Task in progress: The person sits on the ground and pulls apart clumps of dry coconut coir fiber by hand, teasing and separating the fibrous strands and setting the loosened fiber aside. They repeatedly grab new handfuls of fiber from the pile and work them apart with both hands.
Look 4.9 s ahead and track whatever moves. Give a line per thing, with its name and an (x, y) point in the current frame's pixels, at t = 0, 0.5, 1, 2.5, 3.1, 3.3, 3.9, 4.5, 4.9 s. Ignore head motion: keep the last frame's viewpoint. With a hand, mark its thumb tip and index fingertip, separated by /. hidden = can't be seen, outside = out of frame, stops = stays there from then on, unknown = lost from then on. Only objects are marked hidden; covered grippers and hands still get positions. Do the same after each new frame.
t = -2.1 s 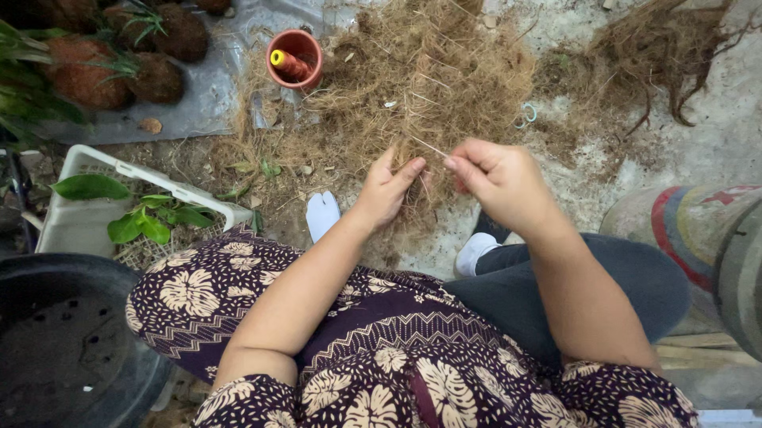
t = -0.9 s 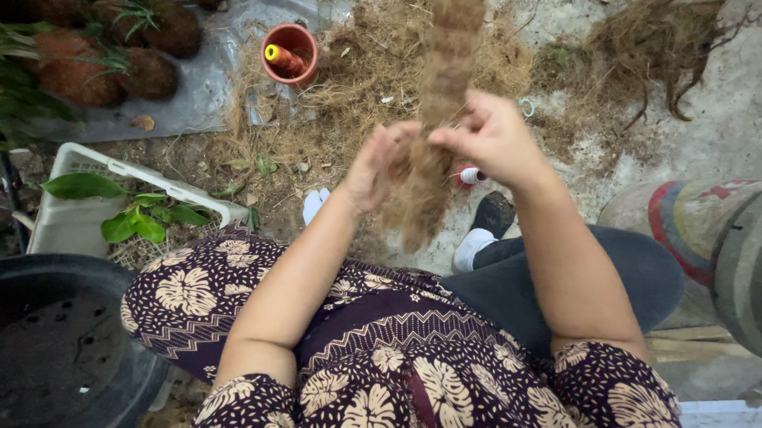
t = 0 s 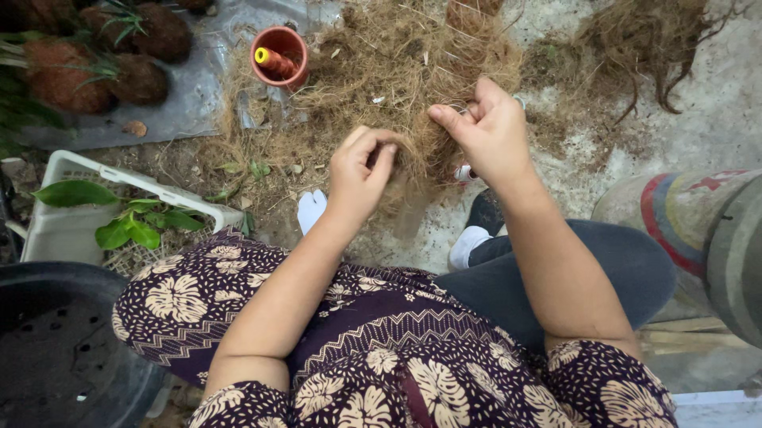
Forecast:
coir-wrapped pole: (455, 83) (438, 92) (433, 92) (432, 92) (444, 81) (453, 80) (450, 77) (437, 92) (443, 91)
left hand: (392, 146)/(396, 139) (392, 144)/(399, 130) (376, 138)/(409, 143) (403, 152)/(400, 120) (416, 176)/(390, 126) (408, 171)/(388, 130) (415, 169)/(389, 127) (384, 146)/(406, 143) (381, 146)/(404, 146)
right hand: (433, 108)/(469, 116) (417, 122)/(451, 127) (412, 136)/(424, 117) (413, 166)/(446, 160) (398, 162)/(432, 164) (399, 166)/(437, 179) (400, 163)/(426, 171) (412, 171)/(451, 175) (411, 176)/(451, 177)

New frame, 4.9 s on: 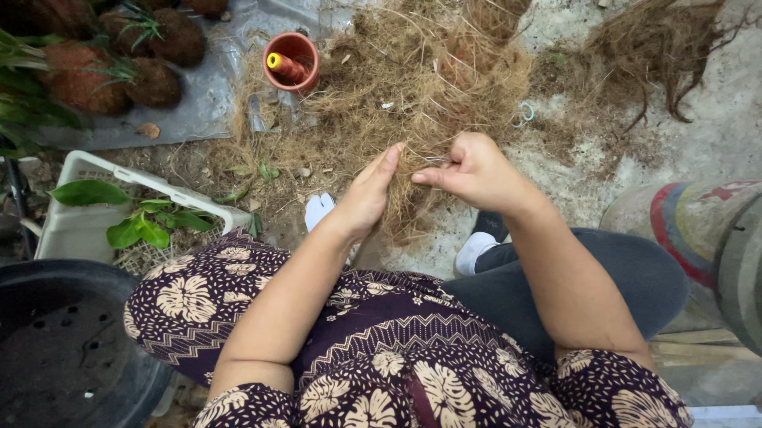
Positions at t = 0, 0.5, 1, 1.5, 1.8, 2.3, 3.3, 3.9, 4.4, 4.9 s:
coir-wrapped pole: (452, 97) (451, 98) (434, 97) (401, 97) (411, 108) (428, 116) (427, 104) (430, 100) (414, 100) (419, 109)
thin white string: (436, 159) (434, 157) (419, 156) (402, 154) (430, 146) hidden hidden hidden (413, 148) (418, 147)
left hand: (389, 151)/(412, 151) (402, 169)/(417, 158) (407, 163)/(411, 151) (387, 146)/(391, 142) (385, 153)/(417, 178) (399, 164)/(447, 172) (412, 171)/(419, 150) (415, 175)/(421, 145) (405, 163)/(412, 140) (409, 166)/(420, 154)
right hand: (418, 181)/(459, 183) (420, 179)/(455, 182) (426, 172)/(449, 136) (418, 174)/(433, 183) (428, 161)/(431, 147) (416, 180)/(427, 169) (429, 186)/(446, 156) (429, 175)/(446, 143) (430, 162)/(440, 173) (437, 156)/(445, 156)

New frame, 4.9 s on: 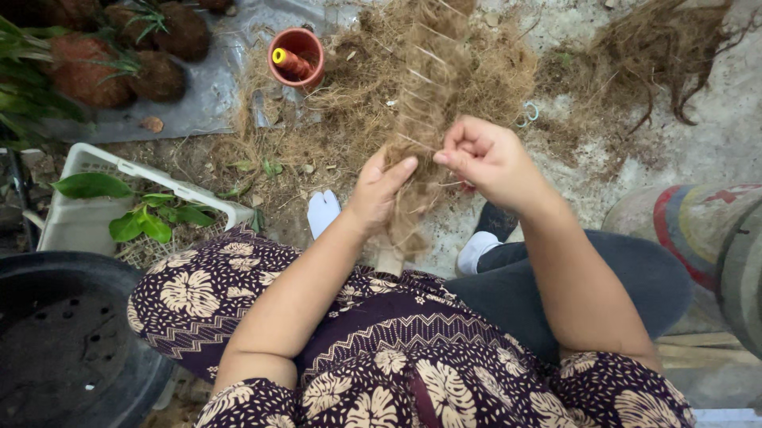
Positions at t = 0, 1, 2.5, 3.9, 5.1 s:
coir-wrapped pole: (423, 107) (440, 102) (443, 104) (448, 104) (427, 91)
left hand: (411, 164)/(423, 153) (418, 169)/(421, 149) (420, 163)/(442, 157) (404, 154)/(435, 163) (397, 158)/(413, 148)
right hand: (440, 155)/(448, 155) (428, 155)/(447, 154) (418, 149)/(444, 137) (430, 176)/(431, 136) (449, 152)/(445, 157)

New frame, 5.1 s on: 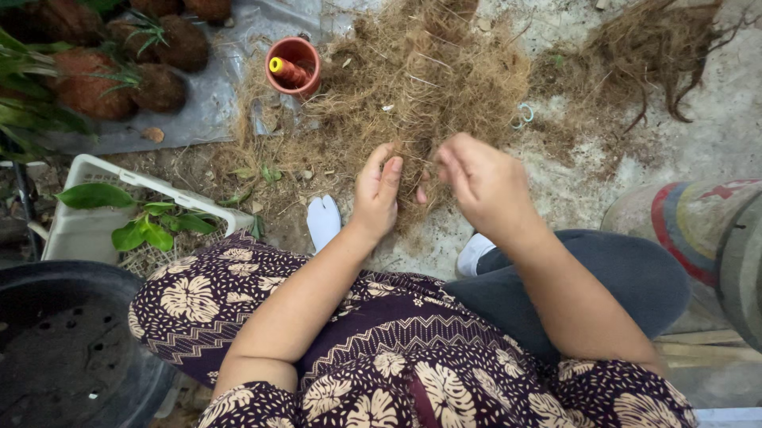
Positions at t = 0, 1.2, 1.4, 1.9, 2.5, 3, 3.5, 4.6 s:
coir-wrapped pole: (424, 95) (464, 93) (442, 93) (412, 94) (453, 118) (448, 93) (426, 96) (418, 94)
thin white string: hidden hidden hidden (413, 155) hidden hidden (433, 145) (414, 156)
left hand: (396, 162)/(411, 151) (419, 172)/(428, 148) (407, 166)/(423, 153) (388, 150)/(409, 143) (408, 163)/(438, 195) (410, 167)/(431, 161) (397, 153)/(419, 154) (393, 152)/(420, 156)
right hand: (447, 155)/(443, 159) (434, 166)/(449, 124) (430, 164)/(458, 135) (437, 167)/(446, 177) (434, 195)/(425, 156) (437, 160)/(463, 128) (447, 160)/(452, 168) (438, 169)/(447, 173)

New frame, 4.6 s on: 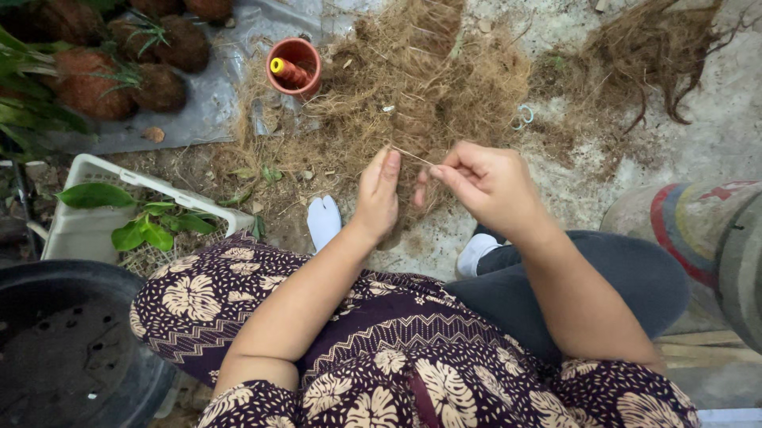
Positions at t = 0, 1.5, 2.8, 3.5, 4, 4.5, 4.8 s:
coir-wrapped pole: (419, 95) (458, 98) (583, 113) (576, 99) (563, 87) (570, 80) (568, 82)
left hand: (393, 153)/(420, 157) (417, 164)/(431, 175) (400, 180)/(401, 173) (375, 128)/(363, 116) (421, 284)/(417, 290) (464, 380)/outside (483, 382)/outside
right hand: (438, 170)/(447, 174) (425, 176)/(439, 183) (553, 148)/(593, 187) (550, 131)/(584, 164) (528, 114)/(540, 109) (528, 117)/(545, 122) (527, 117)/(544, 117)

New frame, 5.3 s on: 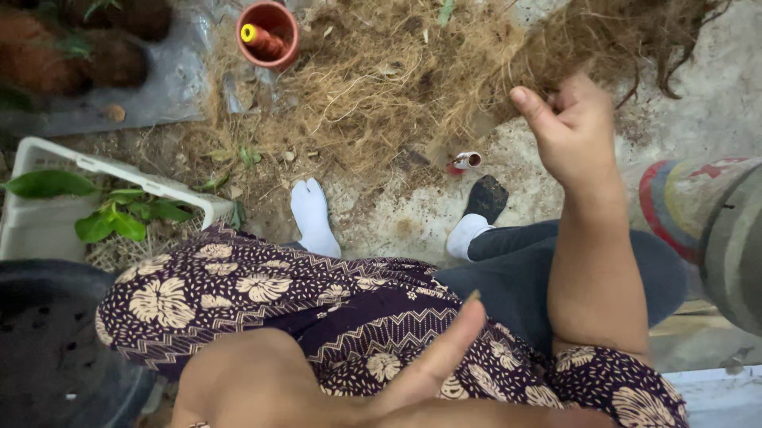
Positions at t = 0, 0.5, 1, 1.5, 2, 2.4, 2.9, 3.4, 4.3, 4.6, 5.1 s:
coir-wrapped pole: (560, 57) (559, 58) (556, 53) (558, 58) (569, 65) (570, 69) (565, 62) (557, 62) (553, 51) (555, 52) (570, 60)
clump of loose coir fiber: hidden hidden hidden hidden (361, 132) (365, 115) (345, 76) (345, 76) (346, 112) (344, 112) (356, 133)
left hand: (446, 403)/outside (440, 408)/outside (477, 393)/outside (257, 336)/(345, 368) (357, 148)/(337, 106) (379, 124)/(380, 115) (426, 235)/(439, 221) (372, 177)/(352, 122) (328, 120)/(335, 100) (338, 136)/(322, 105) (376, 172)/(391, 143)
right hand: (517, 92)/(531, 86) (516, 96)/(527, 84) (515, 92)/(525, 68) (516, 100)/(538, 100) (533, 109)/(544, 96) (528, 108)/(540, 102) (521, 103)/(531, 86) (516, 105)/(528, 89) (511, 94)/(532, 90) (513, 99)/(536, 105) (527, 106)/(538, 91)

